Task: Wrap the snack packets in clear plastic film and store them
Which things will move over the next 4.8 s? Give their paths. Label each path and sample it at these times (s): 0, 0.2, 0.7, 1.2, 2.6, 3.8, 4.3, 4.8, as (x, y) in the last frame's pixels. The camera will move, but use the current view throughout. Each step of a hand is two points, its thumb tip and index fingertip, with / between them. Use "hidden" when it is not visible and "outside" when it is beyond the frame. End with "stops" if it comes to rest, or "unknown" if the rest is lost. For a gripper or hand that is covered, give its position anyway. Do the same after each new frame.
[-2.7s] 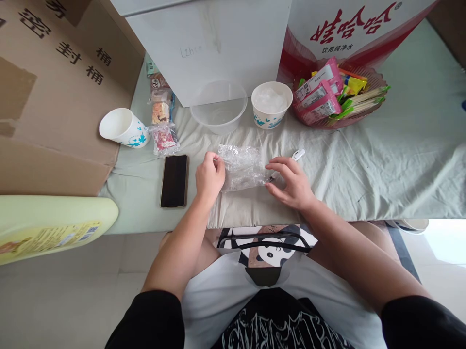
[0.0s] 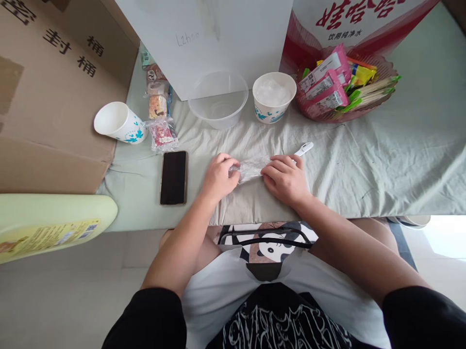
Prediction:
clear plastic film: (250, 170) (250, 172) (256, 163) (262, 171) (284, 85) hidden hidden hidden
left hand: (234, 171)/(241, 169) (232, 157)/(238, 161) (259, 165)/(258, 164) (264, 173)/(258, 173) (273, 98)/(280, 92) (272, 100)/(281, 97) (176, 95)/(182, 94) (186, 141)/(170, 134)
right hand: (265, 173)/(260, 175) (272, 171)/(269, 174) (266, 175)/(269, 177) (263, 175)/(264, 172) (289, 169)/(286, 169) (280, 163)/(271, 163) (279, 169)/(273, 165) (272, 174)/(266, 174)

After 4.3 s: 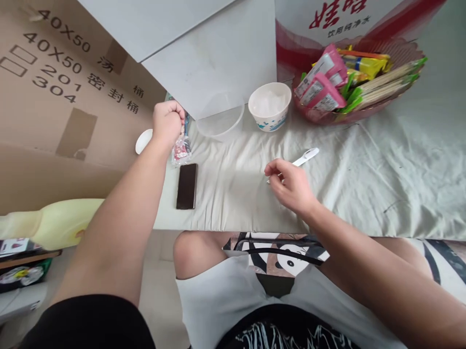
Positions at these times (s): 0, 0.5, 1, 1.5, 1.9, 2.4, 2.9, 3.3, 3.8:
clear plastic film: (182, 150) (181, 146) (175, 157) (259, 169) (246, 165) (246, 171) stops
red snack packet: (181, 150) (181, 147) (172, 152) (261, 171) (256, 166) (249, 171) stops
white utility knife: (299, 162) (299, 162) (299, 162) (299, 162) (299, 162) (299, 162) (299, 162) (288, 169) (291, 160)
left hand: (184, 120)/(186, 119) (197, 155)/(186, 149) (175, 159)/(171, 150) (252, 187)/(256, 160) (226, 167)/(230, 165) (230, 162)/(239, 167) (242, 170)/(250, 166) (243, 171)/(248, 175) (246, 175)/(237, 158)
right hand: (273, 179)/(266, 176) (268, 185)/(261, 184) (271, 179)/(263, 177) (273, 176)/(264, 168) (267, 177)/(263, 175) (256, 190)/(250, 186) (284, 173)/(271, 164) (294, 171)/(290, 166) (293, 168)/(290, 166)

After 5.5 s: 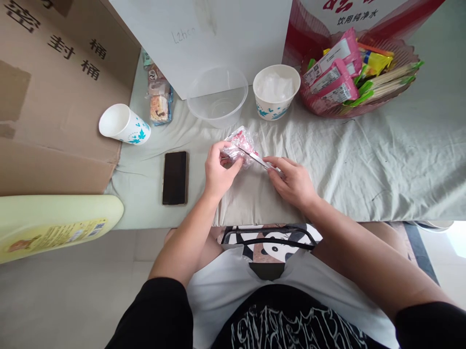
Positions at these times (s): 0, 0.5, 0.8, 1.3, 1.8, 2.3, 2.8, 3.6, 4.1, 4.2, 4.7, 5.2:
clear plastic film: (240, 147) (227, 142) (244, 153) (250, 163) (252, 160) (254, 157) (256, 169) (263, 184) (257, 190) (258, 189) (262, 187) (343, 159)
red snack packet: (240, 148) (230, 143) (246, 154) (253, 163) (261, 161) (262, 162) (262, 162) (262, 162) (261, 169) stops
white utility knife: (262, 162) (263, 161) (295, 147) (301, 151) stops
left hand: (241, 158)/(231, 147) (224, 146)/(210, 142) (240, 154)/(226, 149) (245, 163)/(236, 149) (223, 156)/(222, 156) (233, 155)/(224, 141) (222, 178)/(216, 185) (243, 183)/(244, 157) (227, 157)/(222, 145) (235, 167)/(231, 155) (230, 158)/(232, 158) (235, 163)/(241, 147)
right hand: (270, 171)/(261, 161) (271, 170)/(263, 161) (295, 156)/(292, 146) (282, 167)/(275, 150) (299, 159)/(295, 157) (293, 156)/(293, 152) (317, 183)/(307, 182) (293, 160)/(286, 150) (267, 169)/(260, 156) (263, 174)/(258, 155) (264, 173)/(258, 154) (265, 175)/(262, 161)

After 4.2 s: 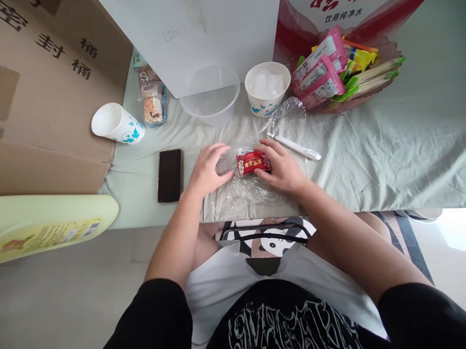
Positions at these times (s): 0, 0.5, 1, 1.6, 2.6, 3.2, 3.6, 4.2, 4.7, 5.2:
clear plastic film: (252, 184) (252, 182) (260, 167) stops
red snack packet: (253, 163) (256, 161) (256, 162) (256, 166) (305, 123) outside (377, 23) (374, 38) (374, 42) (381, 41)
left hand: (230, 163)/(226, 151) (224, 154)/(226, 154) (230, 160)/(236, 144) (230, 159)/(238, 143) (303, 127)/(282, 115) outside (346, 41)/(369, 11) (343, 49)/(352, 46) (348, 52)/(356, 48) (356, 46)/(366, 41)
right hand: (257, 170)/(252, 151) (258, 169)/(252, 150) (259, 171)/(256, 157) (258, 174)/(254, 161) (289, 138)/(294, 111) (309, 119)/(311, 97) (323, 116)/(320, 96) (373, 90)/(366, 88) (363, 94)/(362, 90) (363, 89)/(362, 86)

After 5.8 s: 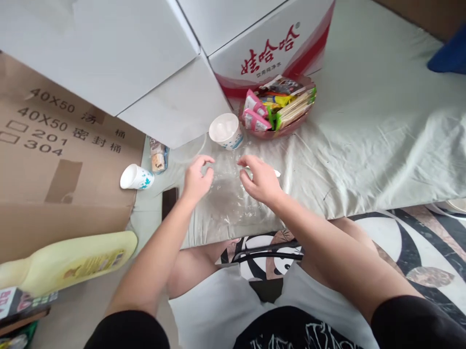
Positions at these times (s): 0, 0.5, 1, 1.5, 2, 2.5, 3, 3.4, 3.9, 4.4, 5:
clear plastic film: (229, 196) (227, 203) (224, 203) (230, 202) (230, 198) (229, 198) (226, 200) (227, 201) (224, 201) (218, 200) (216, 201)
black smartphone: (170, 202) (170, 202) (170, 202) (170, 202) (170, 202) (170, 202) (170, 202) (170, 202) (150, 221) (152, 213) (167, 210)
left hand: (209, 168)/(214, 162) (222, 191)/(225, 177) (221, 204)/(224, 188) unknown
right hand: (241, 172)/(235, 167) (229, 204)/(223, 187) (228, 205)/(225, 186) (239, 212)/(234, 196) (232, 238)/(219, 219) (231, 238)/(225, 233) (236, 214)/(232, 193) stops

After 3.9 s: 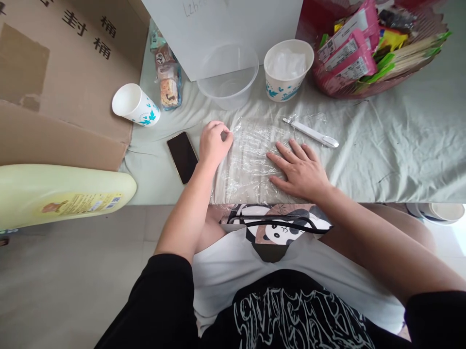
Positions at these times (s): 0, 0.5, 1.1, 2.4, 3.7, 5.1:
clear plastic film: (258, 160) (255, 155) (251, 156) (271, 158) (268, 156) (274, 158)
left hand: (228, 132)/(228, 133) (231, 118)/(228, 111) (227, 122)/(220, 116) (260, 148)/(258, 152) (246, 146)/(249, 139) (247, 174)/(254, 172)
right hand: (270, 176)/(267, 154) (271, 175)/(268, 155) (271, 174)/(267, 156) (280, 150)/(279, 155) (288, 153)/(277, 140) (300, 169)/(295, 169)

